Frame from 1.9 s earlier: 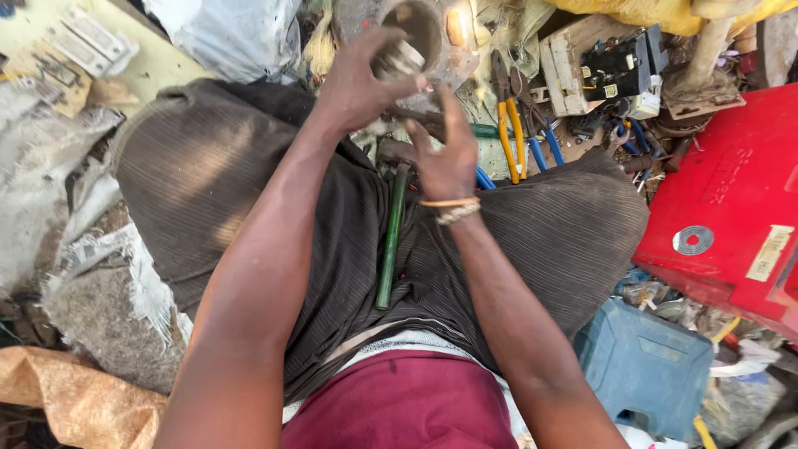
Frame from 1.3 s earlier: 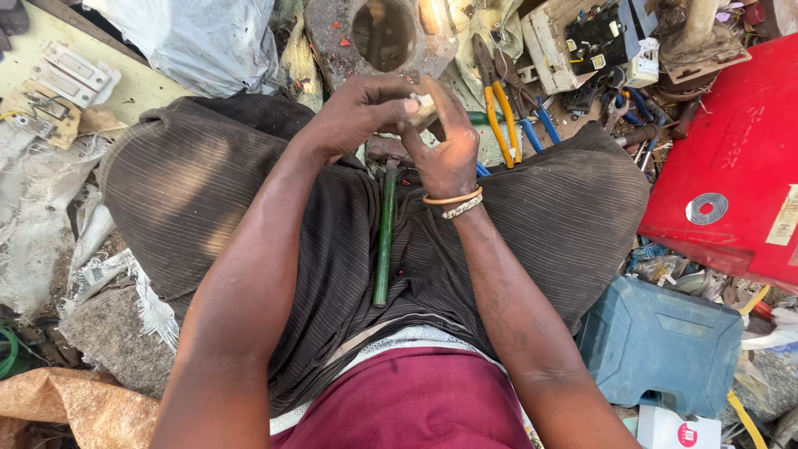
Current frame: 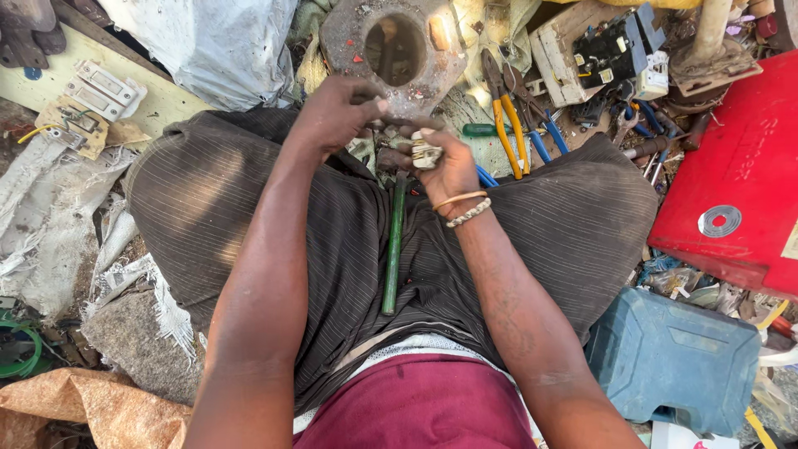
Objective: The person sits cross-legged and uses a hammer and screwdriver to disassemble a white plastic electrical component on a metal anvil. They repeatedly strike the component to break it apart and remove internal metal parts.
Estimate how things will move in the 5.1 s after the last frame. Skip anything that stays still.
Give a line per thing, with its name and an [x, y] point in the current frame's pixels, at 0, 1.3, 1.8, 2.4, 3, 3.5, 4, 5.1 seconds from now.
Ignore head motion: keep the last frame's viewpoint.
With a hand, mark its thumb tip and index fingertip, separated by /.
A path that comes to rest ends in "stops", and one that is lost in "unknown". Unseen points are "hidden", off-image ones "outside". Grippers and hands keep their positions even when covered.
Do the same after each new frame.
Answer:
white plastic electrical component: [425, 152] hidden [431, 106] [405, 99] [402, 106] [410, 101] [416, 108] [419, 101]
left hand: [384, 105]/[384, 99] [370, 84]/[371, 58] [398, 99]/[393, 77] [394, 103]/[386, 109] [384, 111]/[378, 115] [341, 53]/[332, 50] [374, 53]/[372, 26] [325, 35]/[334, 23]
right hand: [430, 135]/[418, 121] [395, 125]/[406, 82] [405, 90]/[408, 88] [406, 122]/[406, 114] [397, 128]/[398, 118] [417, 119]/[419, 109] [432, 106]/[419, 96] [467, 73]/[472, 64]

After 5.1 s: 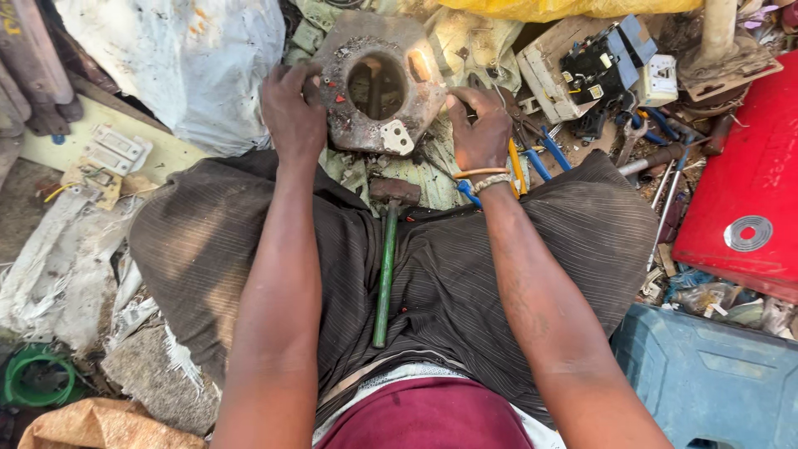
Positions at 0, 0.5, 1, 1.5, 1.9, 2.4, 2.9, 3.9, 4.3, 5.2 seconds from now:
green-handled hammer: [389, 249] [389, 249] [389, 249] [409, 243] [420, 241] [420, 239] [412, 208] [394, 206] [401, 193] [425, 228]
white plastic electrical component: [395, 137] [395, 137] [395, 137] [380, 135] [381, 139] [381, 144] [372, 135] [375, 143] [378, 136] [371, 142]
left hand: [307, 82]/[314, 69] [322, 85]/[319, 65] [374, 119]/[363, 88] [384, 148]/[377, 112] [378, 147]/[392, 140] [397, 162]/[379, 125] [392, 150]/[363, 106] [387, 157]/[368, 112] [384, 153]/[370, 111] [354, 157]/[374, 109]
right hand: [448, 100]/[452, 90] [433, 107]/[439, 87] [412, 150]/[429, 152] [397, 236]/[408, 209] [404, 220]/[400, 219] [409, 211]/[404, 211] [409, 206]/[423, 168] [395, 195]/[415, 154] [403, 192]/[426, 154] [432, 200]/[427, 189]

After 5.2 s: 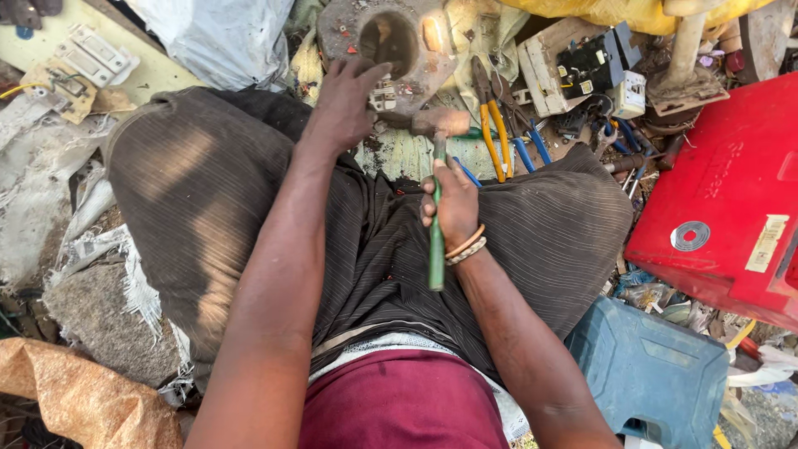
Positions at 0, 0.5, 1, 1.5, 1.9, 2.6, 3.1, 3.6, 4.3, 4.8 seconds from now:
green-handled hammer: [439, 181] [417, 211] [418, 212] [415, 224] stops
white plastic electrical component: [384, 96] [395, 97] [395, 97] [403, 112] [404, 97] hidden hidden hidden [401, 103] [401, 103]
small brass terminal piece: hidden hidden hidden hidden hidden [421, 94] [422, 92] [425, 96] [416, 68] [403, 45]
left hand: [362, 109]/[391, 63] [370, 95]/[386, 73] [380, 100]/[377, 70] [410, 109]/[400, 98] [392, 82]/[392, 72] [413, 95]/[415, 91] [412, 113]/[402, 92] [423, 102]/[420, 101] [425, 78]/[419, 66] [399, 55]/[400, 33]
right hand: [439, 161]/[433, 151] [412, 183]/[410, 179] [411, 182]/[419, 169] [409, 141]/[428, 114] [405, 121]/[426, 86] [431, 104]/[425, 97] [437, 107]/[431, 102] [431, 112]/[430, 101] [501, 80]/[507, 70] [487, 140]/[516, 103]

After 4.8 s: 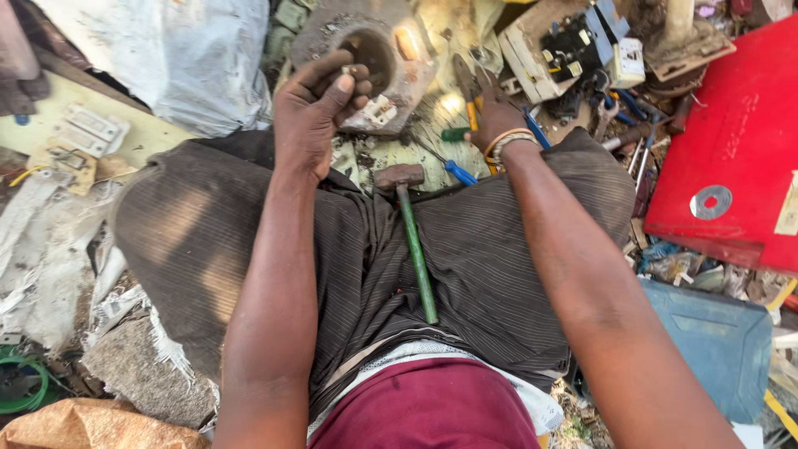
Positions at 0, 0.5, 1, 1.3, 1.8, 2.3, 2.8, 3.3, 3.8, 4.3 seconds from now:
yellow-handled pliers: [471, 106] [458, 111] [390, 128] [389, 128] [388, 128] [385, 128] [384, 138] [384, 135] [383, 139] [390, 134]
left hand: [348, 81]/[345, 60] [349, 81]/[345, 64] [347, 83]/[343, 69] [348, 83]/[343, 68] [349, 84]/[343, 71] [332, 73]/[344, 83] [325, 71]/[347, 106] [332, 76]/[331, 90] [326, 65]/[329, 90] [327, 74]/[334, 84]
right hand: [464, 140]/[488, 98] [441, 132]/[438, 117] [379, 150]/[389, 108] [379, 148]/[392, 106] [377, 150]/[387, 104] [370, 152]/[381, 106] [369, 157]/[375, 127] [371, 158]/[375, 131] [369, 160]/[375, 139] [380, 160]/[381, 153]

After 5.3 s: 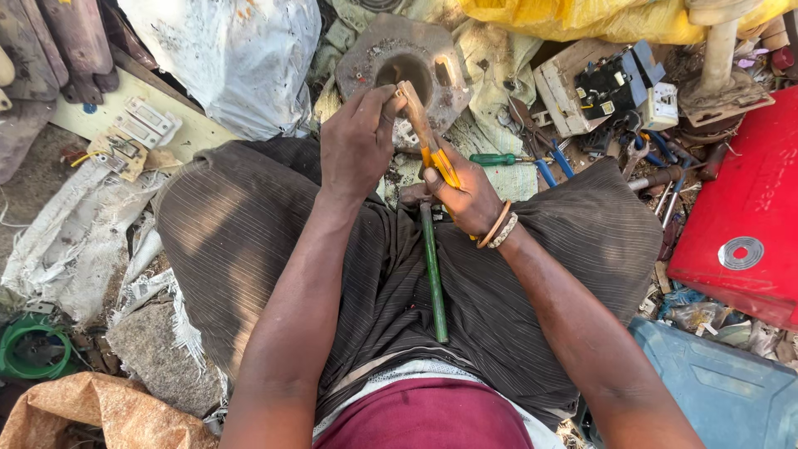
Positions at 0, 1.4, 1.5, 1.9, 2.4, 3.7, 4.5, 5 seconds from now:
left hand: [401, 101]/[392, 88] [386, 87]/[393, 125] [390, 89]/[391, 115] [400, 97]/[389, 92] [390, 88]/[398, 115] [390, 89]/[393, 115] [404, 91]/[392, 106] [387, 89]/[391, 110]
right hand: [425, 174]/[431, 131] [428, 173]/[442, 127] [431, 170]/[444, 124] [423, 169]/[428, 128] [432, 163]/[444, 120] [427, 169]/[439, 123] stops

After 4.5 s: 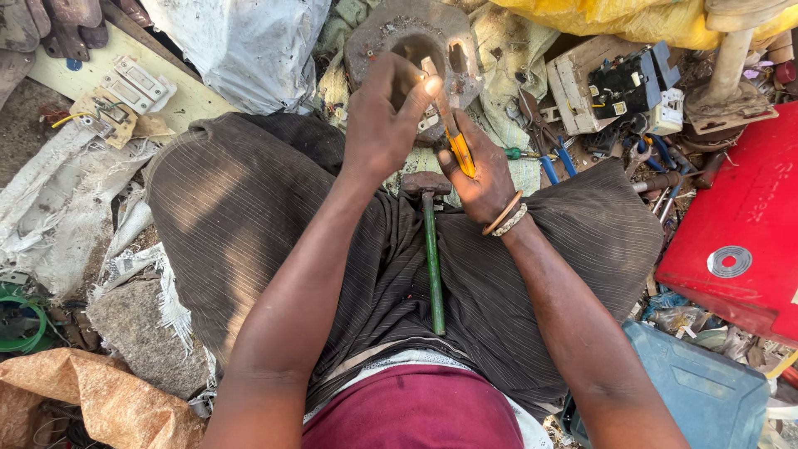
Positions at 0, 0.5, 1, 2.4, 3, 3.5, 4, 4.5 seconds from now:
green-handled hammer: [431, 243] [431, 243] [431, 243] [431, 243] [431, 243] [438, 222] [453, 175] [473, 169]
yellow-handled pliers: [453, 131] [450, 135] [445, 140] [541, 122] [530, 125] [518, 133] stops
left hand: [429, 75]/[414, 89] [411, 71]/[412, 94] [407, 74]/[408, 95] [367, 40]/[378, 14] [438, 136]/[435, 93] [434, 138]/[432, 102] [435, 142]/[430, 108] [434, 146]/[431, 105]
right hand: [440, 155]/[458, 109] [436, 157]/[453, 112] [435, 161]/[441, 122] [527, 115]/[527, 111] [505, 131]/[522, 128] [437, 190]/[428, 198] [444, 165]/[472, 132] [455, 159]/[486, 127]

